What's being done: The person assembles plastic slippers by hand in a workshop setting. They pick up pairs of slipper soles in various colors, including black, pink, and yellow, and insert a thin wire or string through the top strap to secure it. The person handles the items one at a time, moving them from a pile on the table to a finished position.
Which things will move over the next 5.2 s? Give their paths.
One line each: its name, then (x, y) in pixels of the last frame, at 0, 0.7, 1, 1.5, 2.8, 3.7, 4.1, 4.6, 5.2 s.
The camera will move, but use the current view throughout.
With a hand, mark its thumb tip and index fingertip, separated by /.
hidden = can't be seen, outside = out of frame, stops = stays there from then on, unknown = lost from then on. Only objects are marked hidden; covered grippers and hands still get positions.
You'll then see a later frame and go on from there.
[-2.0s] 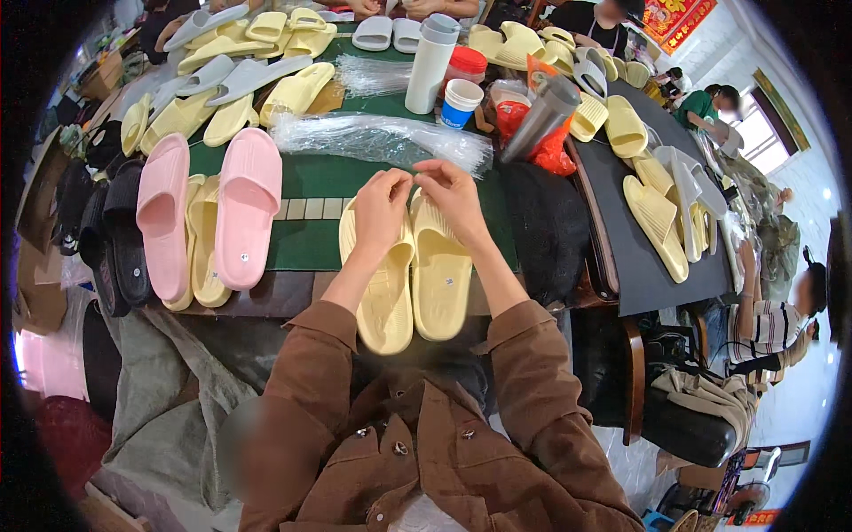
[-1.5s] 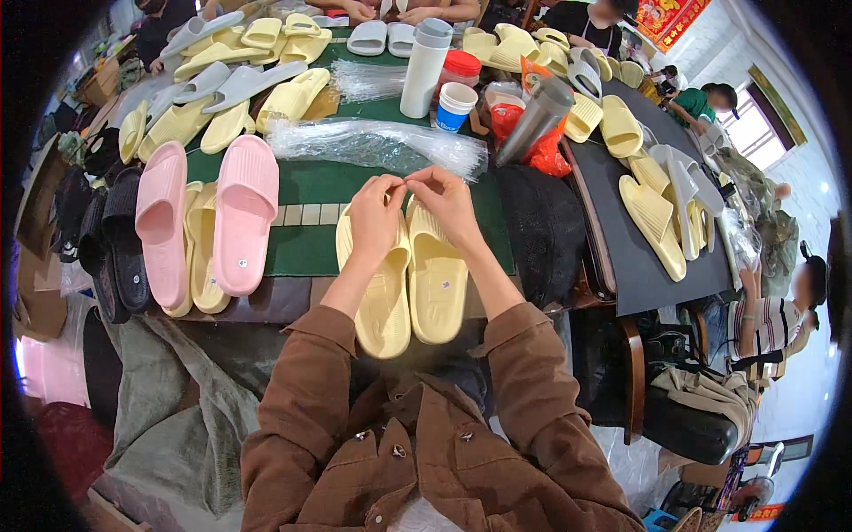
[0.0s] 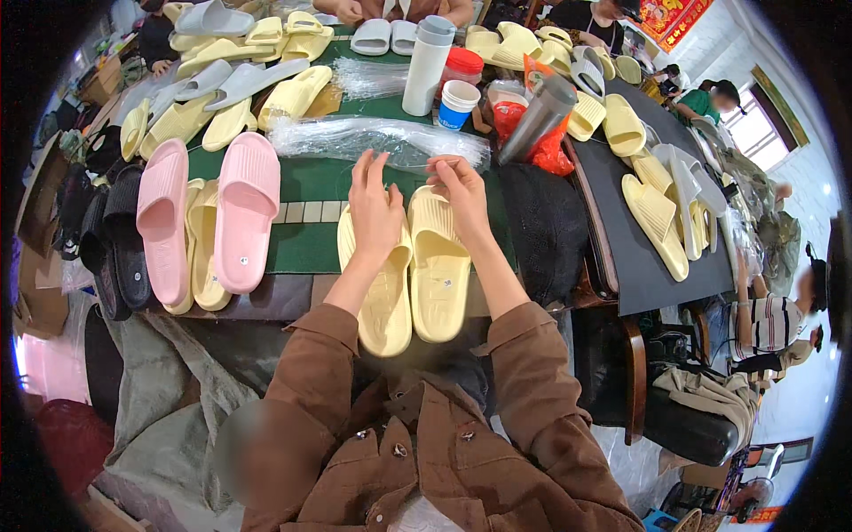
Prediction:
pair of yellow slippers: (658, 215) (658, 215) (658, 215) (658, 215) (655, 214) (636, 223) (632, 223) (616, 249) (628, 250)
left hand: (393, 185)/(387, 157) (391, 187)/(387, 160) (389, 187)/(386, 158) (389, 188)/(393, 167) (395, 191)/(403, 188) (397, 191)/(404, 187) (397, 190)/(403, 187) (395, 193)/(402, 188) (397, 185)/(407, 174)
right hand: (440, 162)/(432, 162) (471, 161)/(463, 157) (450, 166)/(442, 166) (454, 165)/(446, 165) (658, 234)/(662, 234) (656, 262)/(654, 257) (653, 230)/(659, 214) (642, 235)/(645, 233) (643, 235)/(649, 250)

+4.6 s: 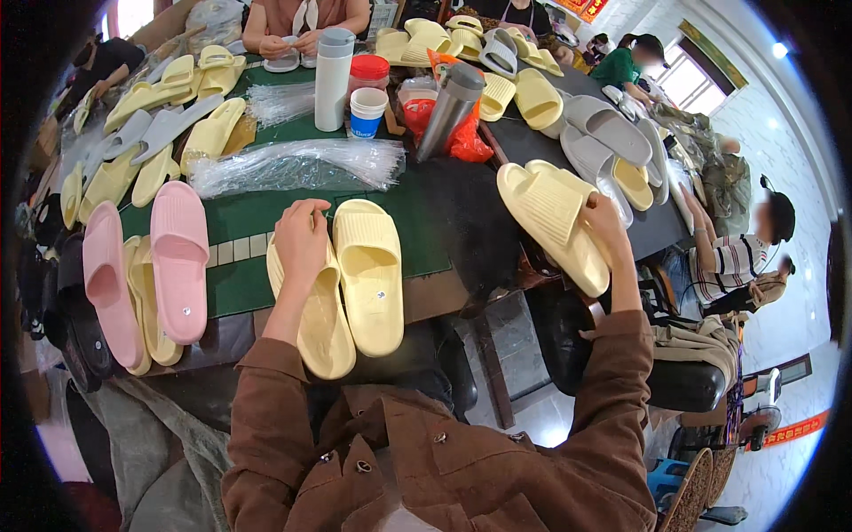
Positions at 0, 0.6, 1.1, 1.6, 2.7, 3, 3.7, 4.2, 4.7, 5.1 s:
pair of yellow slippers: (338, 286) (338, 286) (338, 286) (342, 281) (92, 248) (88, 269) (86, 271) stops
pair of yellow slippers: (554, 223) (567, 222) (567, 217) (571, 215) (572, 213) (572, 213) (544, 225) (368, 270) (337, 275) (336, 277)
left hand: (317, 213)/(324, 208) (316, 206)/(323, 193) (351, 312)/(348, 284) (374, 300)/(349, 262) (86, 248)/(76, 229) (86, 259)/(81, 243) (82, 294)/(62, 263) (170, 270)/(159, 231) (306, 288)/(292, 243) (314, 278)/(303, 237)
right hand: (579, 204)/(582, 202) (579, 204)/(590, 217) (578, 209)/(586, 210) (580, 211)/(585, 206) (581, 211)/(585, 204) (581, 212)/(586, 205) (565, 226)/(566, 223) (396, 257)/(399, 247) (365, 257)/(362, 244) (398, 242)/(399, 222)

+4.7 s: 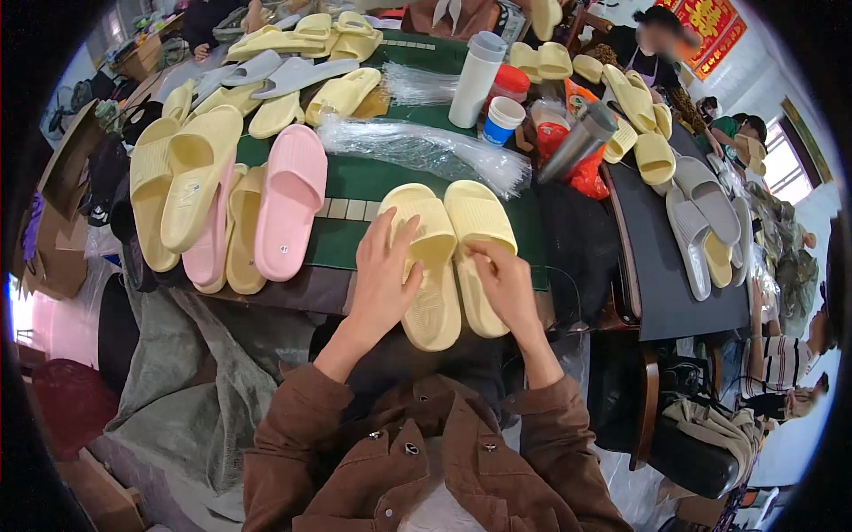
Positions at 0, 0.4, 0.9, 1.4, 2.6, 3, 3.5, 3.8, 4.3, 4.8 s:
left hand: (413, 265)/(416, 219) (421, 258)/(424, 217) (410, 253)/(421, 218) (411, 253)/(422, 218) (411, 253)/(422, 218) (411, 254)/(421, 218) (411, 254)/(421, 218) (413, 260)/(417, 219) outside/(532, 514) outside/(510, 531)
right hand: (477, 254)/(476, 242) (506, 250)/(512, 232) (530, 198)/(520, 182) (563, 76)/(522, 23) (520, 180)/(516, 175) (517, 196)/(515, 193) (516, 196)/(519, 194) (514, 197)/(516, 196) (515, 200)/(515, 195) (526, 195)/(525, 193)

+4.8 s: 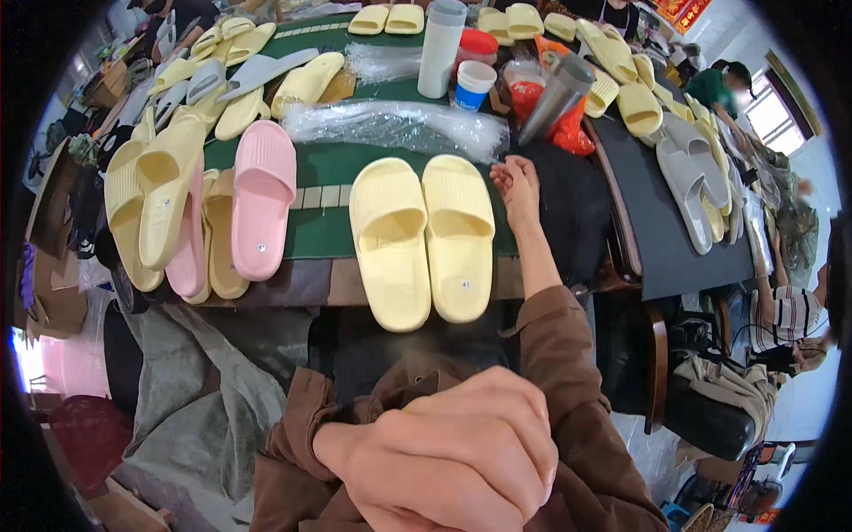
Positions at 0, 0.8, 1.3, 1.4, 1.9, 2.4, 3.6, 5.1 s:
thin clear plastic string: (501, 164) (492, 161) (486, 161) (483, 160) (490, 161) (483, 173) (434, 283) hidden
left hand: outside (514, 413)/(503, 416) (431, 283)/(438, 255) (431, 285)/(441, 259) (435, 285)/(443, 260) (432, 280)/(433, 254) (448, 307)/(465, 321) (429, 267)/(396, 222)
right hand: (508, 160)/(507, 157) (496, 156)/(486, 157) (497, 157)/(488, 155) (496, 158)/(488, 155) (501, 161)/(492, 156) (518, 167)/(505, 165) (444, 259)/(429, 268) (456, 242)/(454, 220)

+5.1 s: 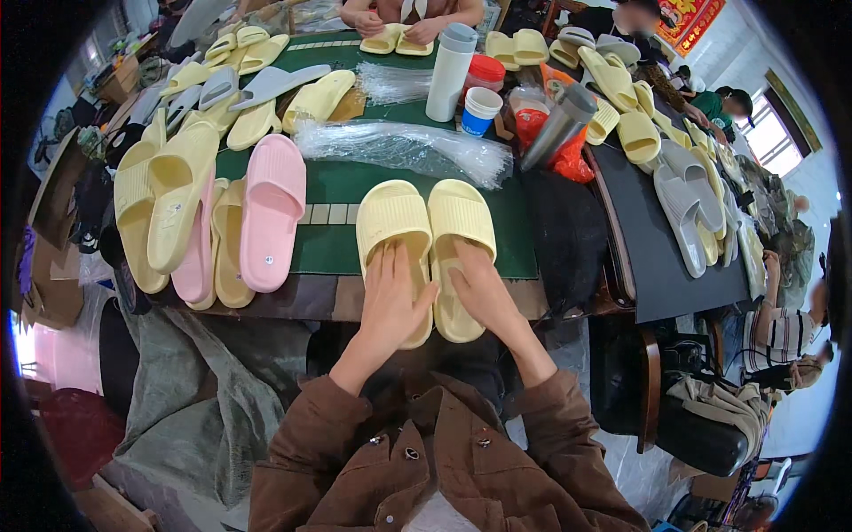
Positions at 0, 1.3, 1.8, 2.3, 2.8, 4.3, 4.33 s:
left hand: (430, 287)/(400, 243) (446, 254)/(423, 249) (447, 251)/(424, 246) (447, 251)/(425, 245) (451, 266)/(428, 255) (422, 182)/(423, 182) (423, 183)/(423, 182)
right hand: (457, 265)/(456, 244) (459, 240)/(453, 233) (431, 184)/(436, 181) (430, 167)/(424, 171) (431, 182)/(426, 192) (439, 178)/(434, 175) (438, 179)/(433, 176)

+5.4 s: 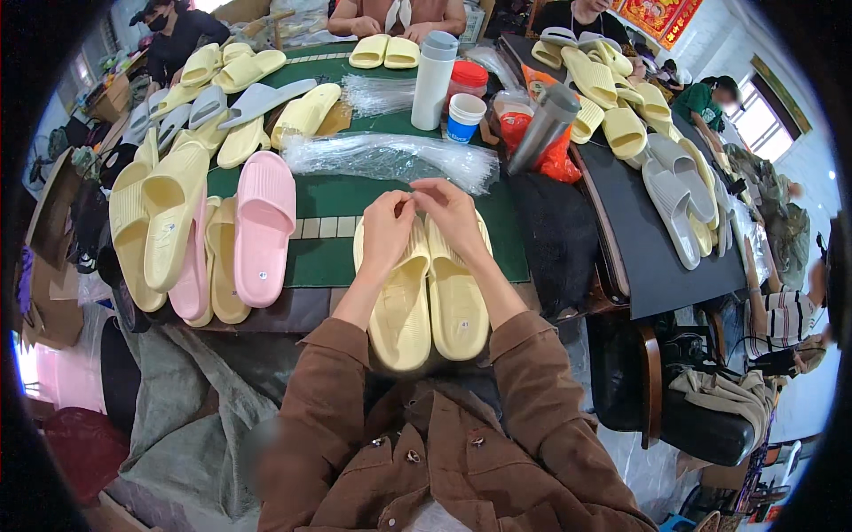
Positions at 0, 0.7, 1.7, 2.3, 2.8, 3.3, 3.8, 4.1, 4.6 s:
left hand: (410, 201)/(410, 199) (408, 201)/(409, 200) (409, 201)/(409, 201) (409, 201)/(408, 199) (412, 206)/(411, 190) (402, 202)/(403, 188) (403, 207)/(394, 175) (402, 208)/(398, 178) (405, 204)/(404, 182)
right hand: (418, 196)/(414, 186) (416, 197)/(416, 194) (441, 179)/(438, 178) (421, 191)/(413, 187) (429, 186)/(423, 184) (437, 179)/(431, 179) (476, 169)/(470, 170) (531, 188)/(526, 188) (678, 228)/(673, 224)

